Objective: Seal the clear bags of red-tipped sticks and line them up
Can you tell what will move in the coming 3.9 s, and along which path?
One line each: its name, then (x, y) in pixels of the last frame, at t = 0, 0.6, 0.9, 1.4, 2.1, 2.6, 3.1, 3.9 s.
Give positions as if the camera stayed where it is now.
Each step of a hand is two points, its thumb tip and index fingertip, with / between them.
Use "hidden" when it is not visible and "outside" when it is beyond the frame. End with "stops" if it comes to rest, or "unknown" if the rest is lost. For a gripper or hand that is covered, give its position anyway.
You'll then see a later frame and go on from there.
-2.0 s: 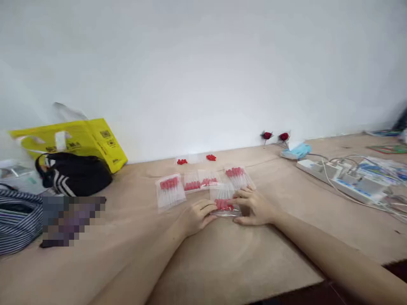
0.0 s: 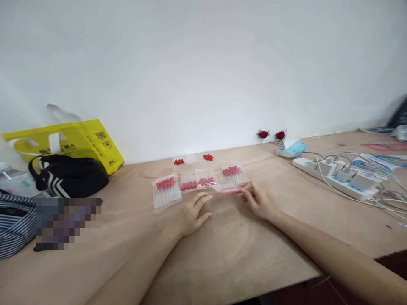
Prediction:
clear bag of red-tipped sticks: (228, 190) (214, 178) stops
clear bag of red-tipped sticks: (233, 175) (233, 175) (233, 175) (236, 173) (217, 196) stops
left hand: (210, 213)/(213, 198) (209, 213)/(215, 209) (209, 213)/(214, 209) (209, 214)/(215, 210) (206, 206)/(209, 194) (209, 213)/(212, 213) stops
right hand: (244, 192)/(243, 194) (222, 178)/(223, 178) (239, 164)/(241, 168) (241, 158)/(242, 162) (231, 194)/(230, 196) (232, 207)/(232, 207) (236, 205)/(236, 207) (216, 211)/(218, 214)

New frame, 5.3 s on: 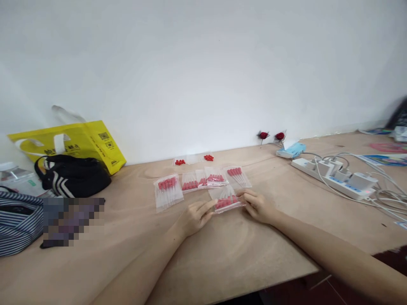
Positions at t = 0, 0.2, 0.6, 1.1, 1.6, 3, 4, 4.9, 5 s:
clear bag of red-tipped sticks: (225, 198) (234, 187) (226, 171) (226, 176) stops
clear bag of red-tipped sticks: (238, 177) (238, 177) (238, 177) (238, 177) (240, 176) (211, 206) (213, 206) stops
left hand: (211, 214)/(216, 203) (210, 211)/(214, 198) (210, 210)/(214, 205) (210, 211)/(215, 205) (210, 212)/(215, 205) (207, 220)/(213, 215) (206, 223)/(213, 211) (203, 219)/(206, 219) (203, 218)/(207, 219)
right hand: (243, 203)/(240, 207) (252, 188)/(251, 192) (236, 173)/(239, 176) (242, 167)/(242, 170) (244, 163)/(246, 165) (230, 214)/(232, 212) (228, 197)/(225, 186) (233, 210)/(232, 213) (233, 209)/(234, 213)

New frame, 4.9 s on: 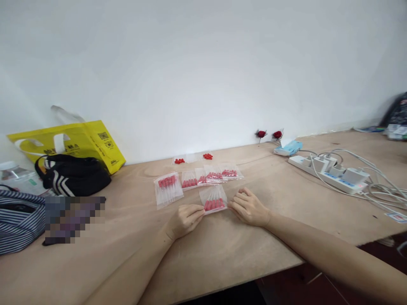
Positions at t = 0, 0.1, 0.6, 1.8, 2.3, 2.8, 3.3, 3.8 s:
right hand: (231, 206)/(231, 208) (232, 204)/(233, 208) (216, 210)/(216, 212) (221, 208)/(221, 208) (212, 209)/(213, 211) (214, 208)/(216, 211) (225, 204)/(226, 207) (227, 209)/(223, 206)

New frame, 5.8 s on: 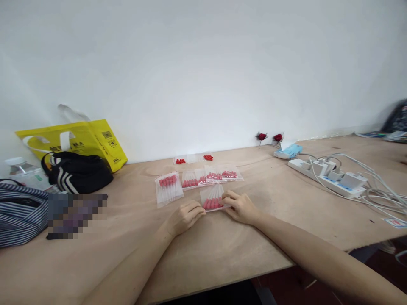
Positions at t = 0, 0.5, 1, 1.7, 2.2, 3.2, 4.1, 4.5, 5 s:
clear bag of red-tipped sticks: (212, 198) (222, 184) (214, 171) stops
clear bag of red-tipped sticks: (169, 189) (169, 189) (169, 186) (189, 189) (209, 201) (208, 197) (210, 199) (210, 198) (211, 195)
left hand: (203, 213)/(205, 212) (169, 188)/(161, 182) (165, 185)/(153, 180) (187, 182)/(182, 181) (206, 212)/(211, 204) (203, 209)/(210, 203) (203, 207)/(208, 205) (206, 208)/(211, 202) (200, 209)/(204, 210)
right hand: (225, 206)/(222, 206) (237, 187)/(238, 189) (222, 175)/(223, 176) (209, 201)/(210, 187) (216, 200)/(208, 198) (216, 207)/(213, 202) (223, 207)/(210, 204) (219, 210)/(216, 207) (226, 204)/(224, 207)

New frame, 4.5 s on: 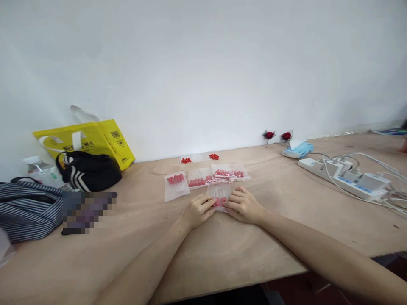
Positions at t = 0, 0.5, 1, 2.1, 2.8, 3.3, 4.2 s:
clear bag of red-tipped sticks: (219, 197) (219, 195) (218, 194) (217, 193) (215, 195) (215, 195) (201, 171)
left hand: (213, 207)/(218, 202) (207, 209)/(211, 209) (207, 207)/(208, 210) (219, 205)/(221, 206) (205, 207)/(207, 208) (200, 197)/(198, 197) (201, 173)/(194, 163)
right hand: (226, 210)/(223, 206) (234, 204)/(231, 207) (234, 201)/(234, 204) (226, 203)/(226, 206) (229, 202)/(231, 206) (229, 204)/(232, 207) (230, 203)/(230, 204)

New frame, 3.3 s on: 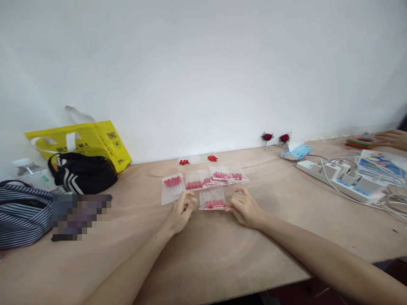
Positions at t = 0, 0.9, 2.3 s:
clear bag of red-tipped sticks: (212, 199) (199, 173) (200, 176)
left hand: (198, 201)/(196, 201) (199, 175)/(192, 165) (166, 176)/(160, 179)

